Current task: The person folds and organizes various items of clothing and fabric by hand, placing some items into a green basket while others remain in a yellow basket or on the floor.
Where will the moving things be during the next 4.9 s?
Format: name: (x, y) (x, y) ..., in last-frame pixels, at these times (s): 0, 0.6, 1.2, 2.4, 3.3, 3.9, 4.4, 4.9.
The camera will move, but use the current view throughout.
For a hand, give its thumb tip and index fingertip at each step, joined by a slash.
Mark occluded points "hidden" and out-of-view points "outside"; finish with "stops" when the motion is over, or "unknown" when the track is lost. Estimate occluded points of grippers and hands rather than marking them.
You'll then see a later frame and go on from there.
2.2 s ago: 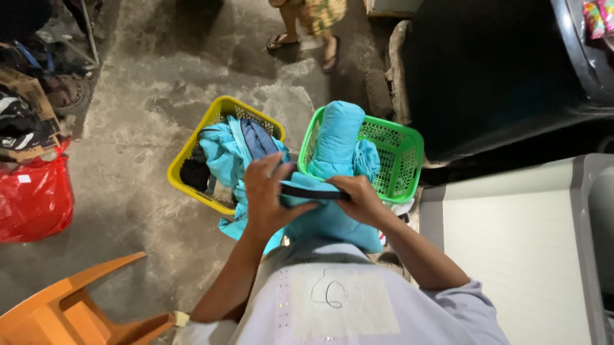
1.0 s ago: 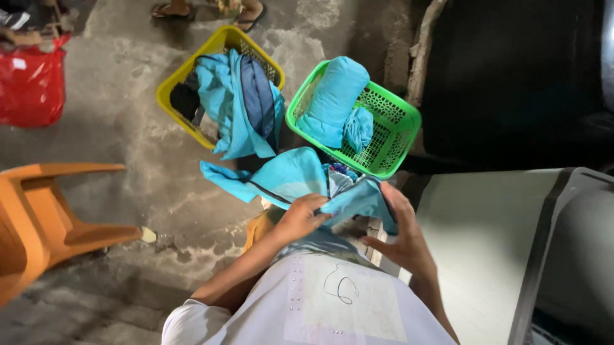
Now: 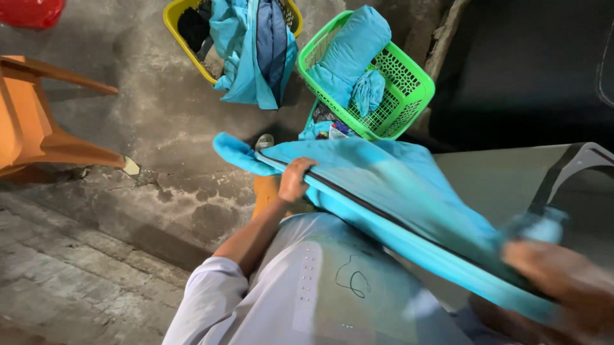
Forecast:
turquoise fabric sheet with black zipper: (389, 199) (424, 217) (391, 167) (418, 190) (394, 171) (329, 163) (340, 163) (334, 161)
left hand: (306, 180)/(316, 164) (260, 82)/(262, 70) (246, 104)/(240, 81) (275, 129)/(278, 124) (245, 71)/(248, 56) (366, 201)/(375, 189) (316, 189)/(316, 175) (285, 184)/(286, 172)
right hand: (452, 253)/(475, 253) (536, 277)/(582, 278) (516, 255)/(579, 246) (537, 241)/(547, 234) (504, 223)/(517, 213) (352, 206)/(373, 173) (373, 191)/(381, 179) (362, 192)/(372, 174)

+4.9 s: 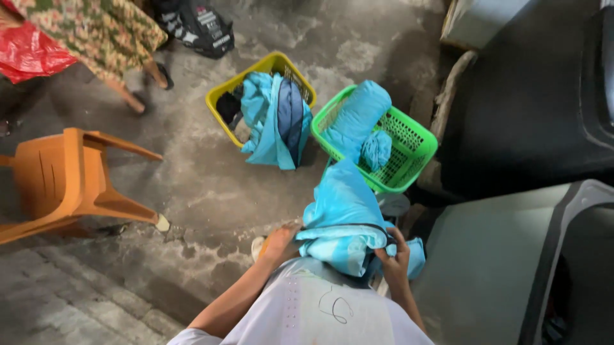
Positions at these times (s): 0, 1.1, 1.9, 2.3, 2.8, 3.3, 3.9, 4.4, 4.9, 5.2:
turquoise fabric sheet with black zipper: (347, 218) (300, 192) (363, 218) (387, 184) (301, 149) (264, 117) (267, 81) (279, 82) (273, 98) (277, 99)
left hand: (303, 241)/(304, 229) (196, 131)/(196, 120) (246, 210)/(256, 214) (289, 208)/(286, 182) (295, 209)/(288, 185) (264, 175)/(262, 166) (246, 102)/(250, 99) (247, 117)/(255, 123) (247, 128)/(252, 136) (246, 138)/(248, 143)
right hand: (374, 246)/(383, 229) (360, 197)/(364, 185) (424, 228)/(432, 217) (444, 204)/(449, 187) (320, 195)/(310, 171) (275, 158)/(269, 139) (261, 89)/(272, 83) (262, 86)/(272, 79) (268, 134)/(272, 135) (244, 149)/(251, 146)

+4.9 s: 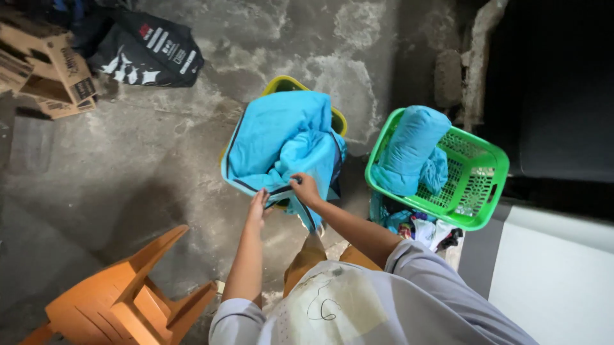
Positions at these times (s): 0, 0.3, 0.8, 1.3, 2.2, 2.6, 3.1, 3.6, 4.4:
turquoise fabric sheet with black zipper: (283, 146) (291, 150) (291, 132) stops
rolled turquoise sleeping bag: (405, 158) (405, 158) (405, 158) (405, 158) (397, 129) (464, 158) (436, 251) (400, 263) outside
turquoise stuff sack: (421, 127) (421, 127) (421, 127) (421, 127) (424, 109) (499, 160) (538, 326) (443, 301) (498, 337)
left hand: (262, 183)/(267, 181) (265, 194)/(267, 193) (262, 198)/(265, 195) (312, 233)/(315, 232) (314, 244)/(317, 244) (326, 233)/(329, 233) (341, 204)/(362, 198) (313, 214)/(331, 191) (402, 291)/(418, 266)
right hand: (287, 180)/(290, 175) (272, 214)/(273, 198) (309, 213)/(306, 206) (386, 166)/(392, 156) (387, 136)/(395, 136) (452, 166)/(455, 160) (464, 286)/(462, 251) (423, 305)/(411, 285) (428, 245)/(424, 221)

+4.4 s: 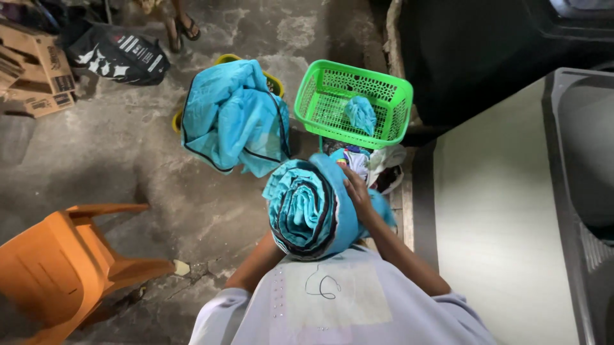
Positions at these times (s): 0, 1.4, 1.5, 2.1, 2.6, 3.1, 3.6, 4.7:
rolled turquoise sleeping bag: (312, 206) (323, 215) (327, 220) (338, 222) (321, 226) (292, 183) (287, 207) (280, 220)
turquoise stuff sack: (374, 209) (329, 157) (323, 161) (311, 161) (330, 136) (349, 110) (353, 153) (331, 181)
left hand: (295, 196)/(318, 184) (312, 199)/(327, 207) (323, 201)/(335, 210) (343, 205)/(348, 215) (321, 190)/(331, 200) (256, 161)/(271, 160) (269, 183)/(272, 179) (293, 183)/(285, 188)
right hand: (344, 182)/(341, 165) (354, 185)/(349, 174) (351, 177)/(349, 169) (307, 183)/(296, 174) (290, 177)/(290, 175) (338, 129)/(341, 135) (321, 196)/(323, 195) (321, 187)/(313, 180)

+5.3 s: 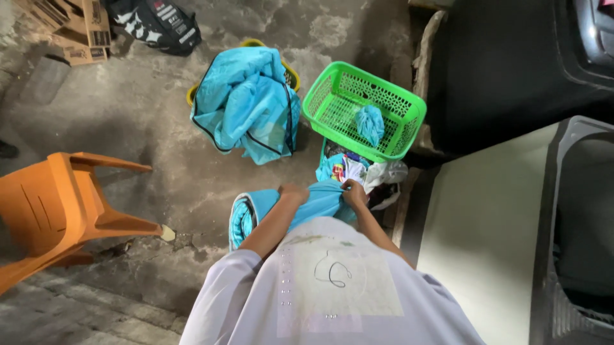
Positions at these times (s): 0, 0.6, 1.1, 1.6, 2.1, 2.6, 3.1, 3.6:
rolled turquoise sleeping bag: (288, 209) (302, 203) (302, 195) (283, 207) (282, 207) (275, 207) (267, 213) (277, 210)
turquoise stuff sack: (328, 199) (355, 157) (353, 145) (332, 175) (338, 194) (397, 210) (391, 119) (365, 125)
left hand: (306, 189)/(300, 192) (297, 162)/(296, 169) (293, 166)/(303, 170) (294, 174)/(288, 168) (304, 186)/(283, 190) (277, 188)/(260, 193) (271, 197)/(253, 205) (282, 192)/(273, 184)
right hand: (345, 192)/(342, 187) (333, 213)/(332, 214) (320, 197)/(322, 170) (329, 181)/(329, 173) (352, 185)/(350, 180) (404, 191)/(401, 191) (415, 137)/(424, 133) (341, 194)/(338, 192)

